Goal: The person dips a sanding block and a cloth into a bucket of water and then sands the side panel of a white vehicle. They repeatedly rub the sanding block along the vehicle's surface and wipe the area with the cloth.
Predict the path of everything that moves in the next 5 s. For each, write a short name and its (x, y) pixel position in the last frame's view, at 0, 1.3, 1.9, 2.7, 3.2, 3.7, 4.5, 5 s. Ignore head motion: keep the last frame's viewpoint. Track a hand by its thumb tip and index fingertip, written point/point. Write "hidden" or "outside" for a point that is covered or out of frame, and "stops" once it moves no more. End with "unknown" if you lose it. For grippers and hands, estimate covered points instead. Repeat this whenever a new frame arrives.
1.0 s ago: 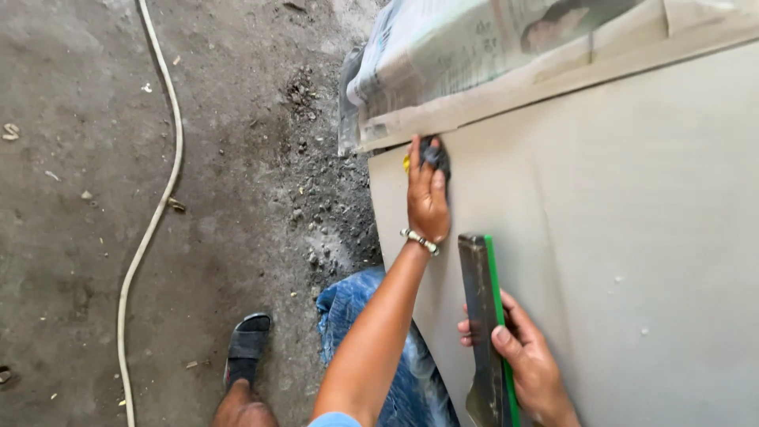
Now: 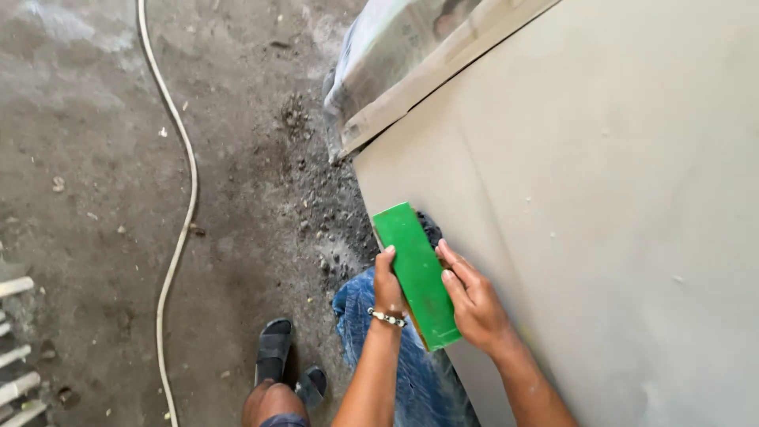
green sanding block: (416, 276) (425, 291) (388, 260) (385, 249) (405, 300) (393, 318) (380, 304) (372, 277)
dark gray and yellow cloth: (431, 232) (455, 253) (427, 249) (421, 271) (414, 259) (427, 269) (428, 266) (428, 260)
left hand: (391, 249)/(415, 244) (409, 252)/(430, 249) (397, 248)/(375, 228) (396, 242)/(375, 223) (404, 269)/(383, 248) (393, 287)/(375, 270) (376, 278)/(362, 269) (372, 263)/(361, 257)
right hand: (447, 273)/(443, 243) (459, 276)/(462, 261) (434, 272)/(418, 251) (425, 266)/(415, 246) (414, 267)/(414, 246) (436, 289)/(425, 257) (435, 280)/(434, 256) (435, 275)/(433, 256)

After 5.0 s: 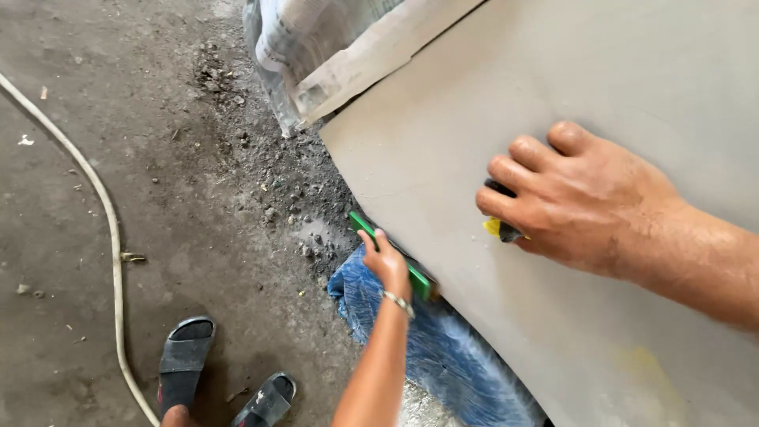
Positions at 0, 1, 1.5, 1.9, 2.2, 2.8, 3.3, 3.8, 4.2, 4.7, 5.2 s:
green sanding block: (394, 256) (421, 263) (394, 205) (410, 215) (370, 207) (423, 256) (384, 215) (384, 222) (394, 263) (368, 220) (421, 266)
dark gray and yellow cloth: (500, 213) (518, 264) (513, 241) (505, 244) (513, 249) (456, 209) (412, 178) (417, 174) (420, 182) (411, 160) (394, 163)
left hand: (390, 239)/(373, 235) (407, 229)/(370, 215) (399, 189)/(361, 174) (404, 191)/(358, 167) (347, 168)/(332, 172) (398, 201)/(370, 197) (372, 168)/(349, 167) (370, 181)/(349, 176) (386, 217)/(364, 204) (369, 200)/(349, 190) (419, 235)/(386, 221)
right hand: (518, 234)/(509, 206) (537, 265)/(540, 258) (525, 262)/(527, 249) (518, 262)/(523, 248) (520, 270)/(523, 253) (407, 201)/(403, 192) (428, 184)/(417, 162) (435, 183)/(425, 164) (437, 190)/(427, 173) (430, 175)/(423, 156) (415, 168)/(411, 154)

